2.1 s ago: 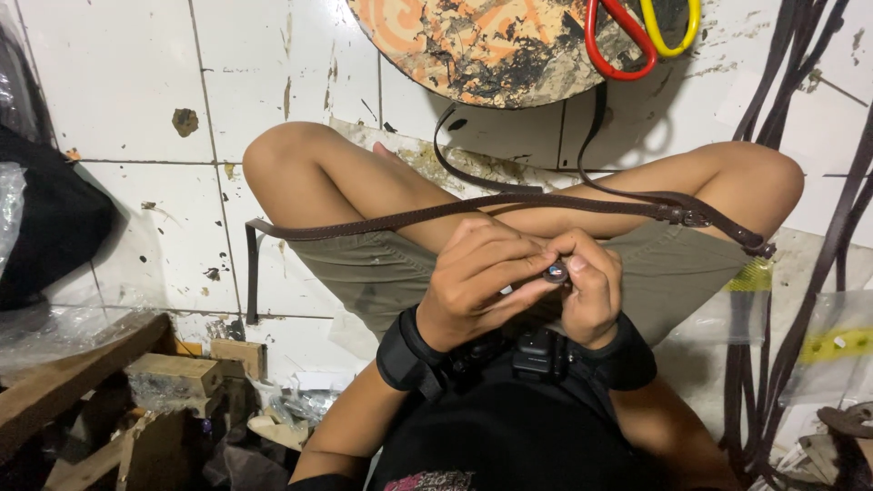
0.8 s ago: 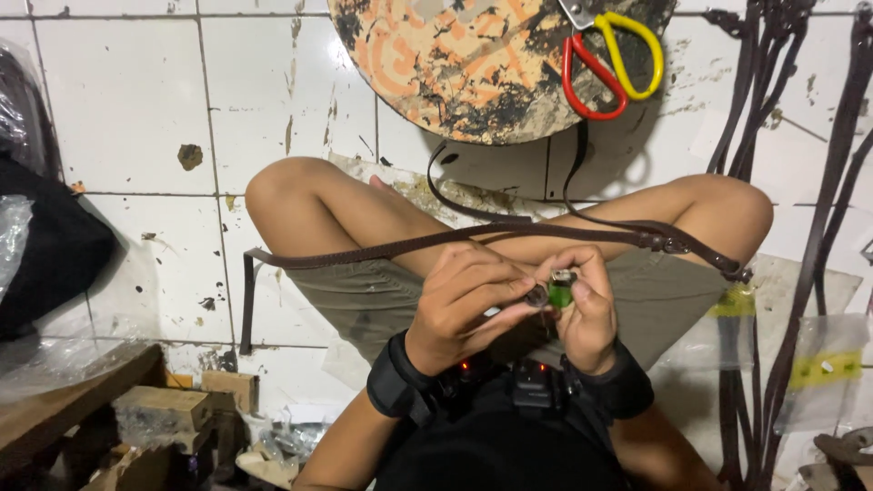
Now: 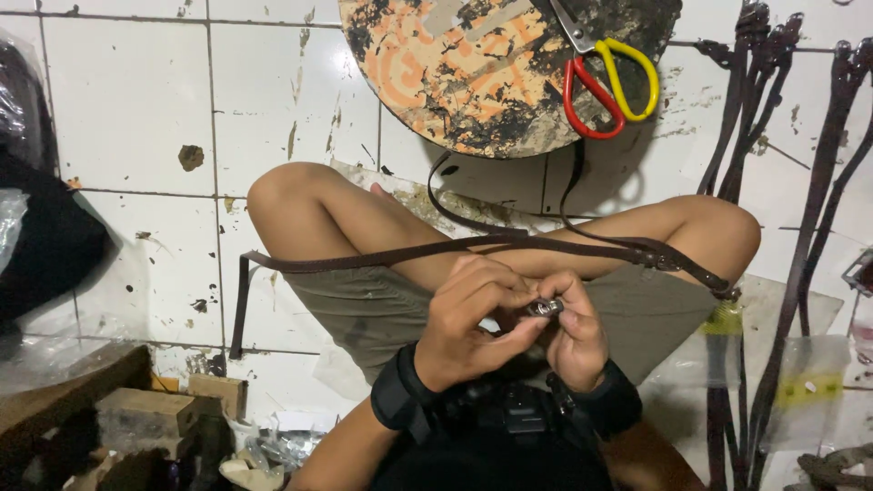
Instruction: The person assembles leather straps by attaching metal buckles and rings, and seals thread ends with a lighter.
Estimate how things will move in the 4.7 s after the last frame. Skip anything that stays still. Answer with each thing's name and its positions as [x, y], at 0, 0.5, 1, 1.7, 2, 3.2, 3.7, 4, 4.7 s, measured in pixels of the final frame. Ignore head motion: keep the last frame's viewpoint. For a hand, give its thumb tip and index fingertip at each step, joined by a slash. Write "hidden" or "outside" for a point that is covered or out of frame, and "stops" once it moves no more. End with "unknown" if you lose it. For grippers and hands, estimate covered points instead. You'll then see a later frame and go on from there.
green lighter: [548, 308] [555, 301] [566, 298] [566, 302] [577, 295] [501, 128] [509, 132] stops
brown leather strap with buckle: [443, 247] [443, 247] [443, 247] [443, 247] [443, 247] [443, 247] [443, 247] [425, 255] [496, 297]
small leather keeper loop: [533, 308] [536, 314] [536, 298] [534, 295] [530, 296] [345, 258] [299, 276] [290, 271] [422, 285]
left hand: [541, 320]/[527, 300] [539, 324]/[526, 303] [531, 310]/[525, 289] [527, 310]/[523, 287] [526, 308]/[521, 284] [347, 266]/[345, 255] [298, 282]/[300, 276] [283, 282]/[292, 269] [421, 296]/[415, 279]
right hand: [569, 312]/[544, 295] [572, 311]/[555, 290] [588, 296]/[557, 273] [582, 282]/[558, 293] [613, 276]/[564, 288] [504, 162]/[534, 89] [499, 203]/[507, 184] [387, 297]/[381, 279] [467, 263]/[459, 252]

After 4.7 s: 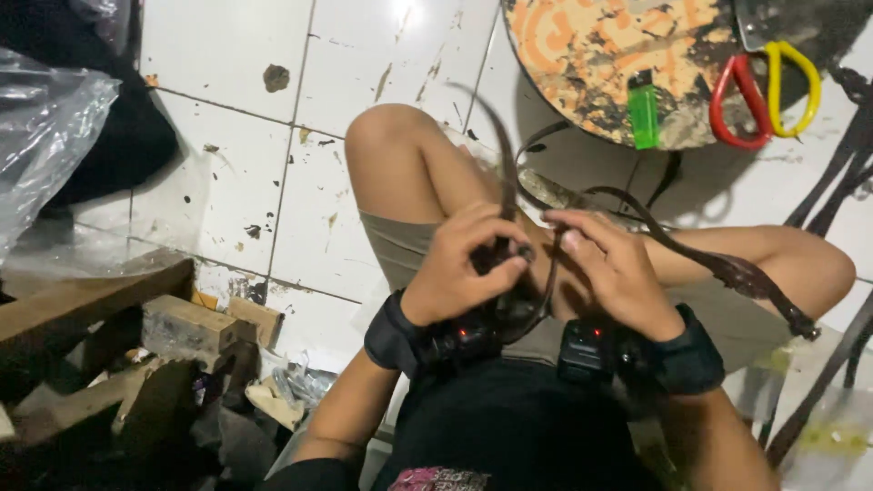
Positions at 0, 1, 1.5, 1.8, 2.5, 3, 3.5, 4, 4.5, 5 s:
brown leather strap with buckle: [546, 286] [553, 263] [547, 263] [550, 268] [541, 279] [553, 280] [525, 261] [528, 261] [492, 200] [453, 228]
small leather keeper loop: [522, 251] [542, 209] [541, 207] [538, 214] [543, 230] [542, 244] [583, 280] hidden hidden hidden
left hand: [518, 262]/[516, 243] [537, 218]/[547, 198] [533, 214]/[544, 195] [532, 218]/[528, 219] [540, 220]/[528, 233] [538, 232]/[530, 244] [583, 269]/[559, 275] [574, 255]/[559, 267] [413, 168]/[448, 179] [406, 161]/[429, 159]
right hand: [564, 241]/[554, 228] [608, 312]/[596, 292] [601, 303]/[593, 302] [612, 305]/[602, 302] [604, 313]/[597, 309] [606, 299]/[607, 307] [594, 296]/[590, 297] [576, 274]/[574, 256] [589, 280]/[590, 263] [605, 285]/[610, 272]

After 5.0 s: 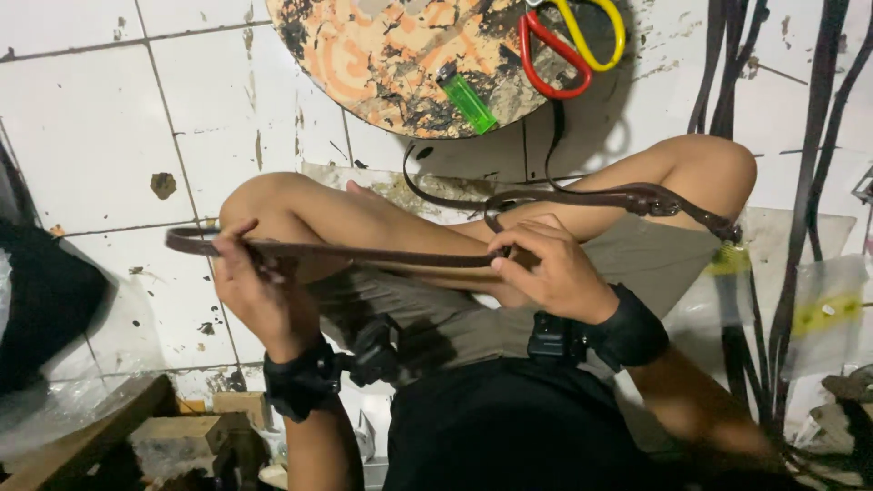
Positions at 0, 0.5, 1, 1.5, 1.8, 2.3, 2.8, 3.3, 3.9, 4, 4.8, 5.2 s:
brown leather strap with buckle: [375, 255] [391, 253] [434, 216] [440, 221] [426, 210] [484, 226] [487, 232] [594, 255] [650, 215] [676, 222] [607, 235] [580, 247]
brown leather strap with buckle: [607, 191] [607, 191] [607, 191] [607, 191] [607, 191] [607, 191] [607, 191] [607, 191] [607, 191] [607, 191] [624, 195] [595, 214]
small leather keeper loop: hidden hidden hidden [514, 238] [506, 244] [537, 248] [613, 282] hidden hidden hidden hidden hidden
left hand: [254, 238]/[283, 223] [466, 268]/[463, 250] [425, 243]/[432, 231] [343, 214]/[364, 213] [428, 231]/[425, 211] [445, 227]/[450, 220] [361, 207]/[377, 199] [505, 245]/[512, 237] [465, 212]/[472, 212] [509, 231]/[515, 227] [419, 221]/[443, 222] [500, 242]/[506, 262]
right hand: [493, 268]/[494, 253] [482, 271]/[482, 245] [499, 254]/[504, 240] [525, 255]/[529, 232] [518, 263]/[531, 233] [537, 267]/[551, 235] [620, 299]/[628, 274] [575, 281]/[580, 236] [644, 288]/[654, 250] [573, 270]/[575, 234] [680, 227]/[687, 210] [618, 268]/[627, 233]

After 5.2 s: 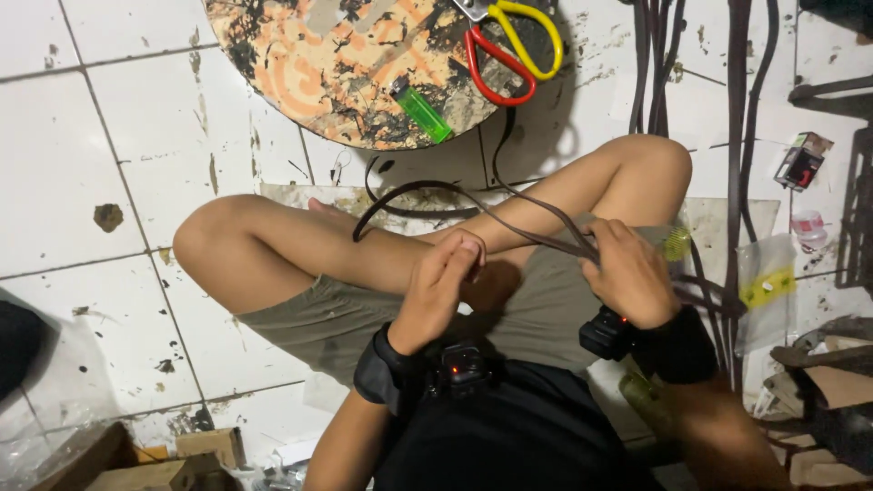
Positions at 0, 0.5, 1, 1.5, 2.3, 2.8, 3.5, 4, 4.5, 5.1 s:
green lighter: [423, 112] [423, 112] [423, 112] [423, 112] [471, 198] [494, 239] [490, 242] [509, 229] [518, 235] [516, 227]
brown leather strap with buckle: [546, 243] [755, 220] stops
brown leather strap with buckle: [559, 215] [575, 219] [480, 205] [413, 218] [415, 216] [437, 218] [459, 219] [483, 208] [463, 244] [471, 200]
left hand: [470, 245]/[478, 265] [485, 262]/[497, 269] [476, 257]/[478, 268] [408, 249]/[428, 257] [406, 243]/[411, 268] [434, 253]/[436, 274] [458, 267]/[441, 275] [467, 276]/[463, 263] [454, 264]/[448, 243] [431, 255]/[432, 239]
right hand: [584, 263]/[588, 229] [594, 234]/[589, 213] [498, 215]/[484, 194] [419, 205]/[410, 198] [479, 228]/[466, 184] [481, 244]/[474, 245] [478, 239]/[460, 243] [490, 236]/[480, 235] [493, 237]/[484, 228] [512, 187]/[501, 209]

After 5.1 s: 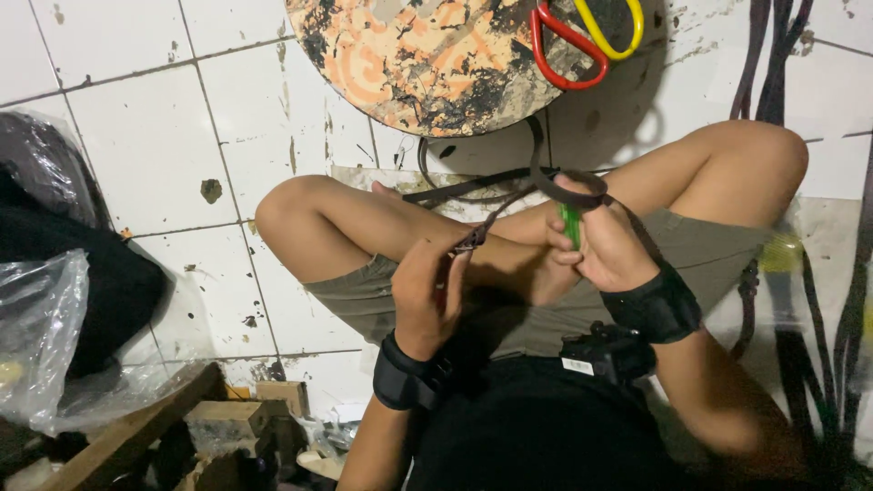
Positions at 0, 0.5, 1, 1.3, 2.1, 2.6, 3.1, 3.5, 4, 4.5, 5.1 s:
green lighter: [572, 225] [532, 249] [530, 251] [527, 251] [522, 253] [524, 253] [519, 255] [518, 253] [527, 246] stops
brown leather strap with buckle: [525, 192] [516, 204] [516, 213] [515, 213] [513, 217] [509, 218] [508, 218] [508, 218] [499, 223] stops
left hand: [467, 251]/[468, 235] [477, 257]/[477, 235] [480, 272]/[486, 239] [480, 270]/[487, 236] [479, 270]/[485, 236] [477, 262]/[481, 237] [477, 266]/[482, 238] [477, 262]/[481, 238] [472, 255]/[471, 237] [474, 258]/[471, 239] [476, 260]/[473, 243]
right hand: [569, 181]/[556, 205] [524, 220]/[518, 250] [530, 225]/[528, 249] [527, 224]/[524, 247] [526, 229]/[518, 247] [526, 230]/[507, 255] [520, 230]/[507, 257] [521, 226]/[510, 255] [523, 227]/[506, 241] [499, 239]/[503, 251] [501, 237]/[501, 249]

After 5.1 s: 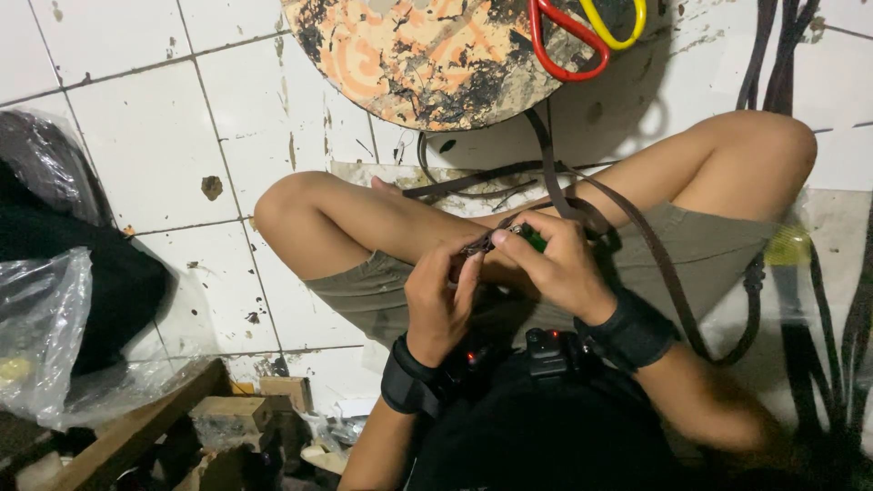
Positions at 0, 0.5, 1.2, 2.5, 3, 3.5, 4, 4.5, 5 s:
green lighter: [531, 237] [524, 250] [524, 250] [506, 236] [513, 244] [527, 222] [522, 243] [505, 244] [476, 109]
brown leather strap with buckle: [505, 222] [506, 215] [509, 218] [498, 222] [492, 227] [494, 217] [486, 217] [484, 229] [490, 252]
left hand: [478, 256]/[474, 238] [479, 261]/[478, 237] [481, 268]/[486, 236] [480, 262]/[475, 243] [481, 259]/[473, 243] [465, 250]/[458, 243] [444, 243]/[446, 240] [431, 241]/[445, 229] [375, 220]/[387, 199]
right hand: [503, 232]/[503, 244] [528, 224]/[504, 243] [526, 221]/[519, 250] [517, 236]/[506, 229] [504, 246]/[500, 226] [535, 224]/[524, 215] [499, 247]/[492, 208] [477, 247]/[481, 222] [477, 143]/[479, 79]

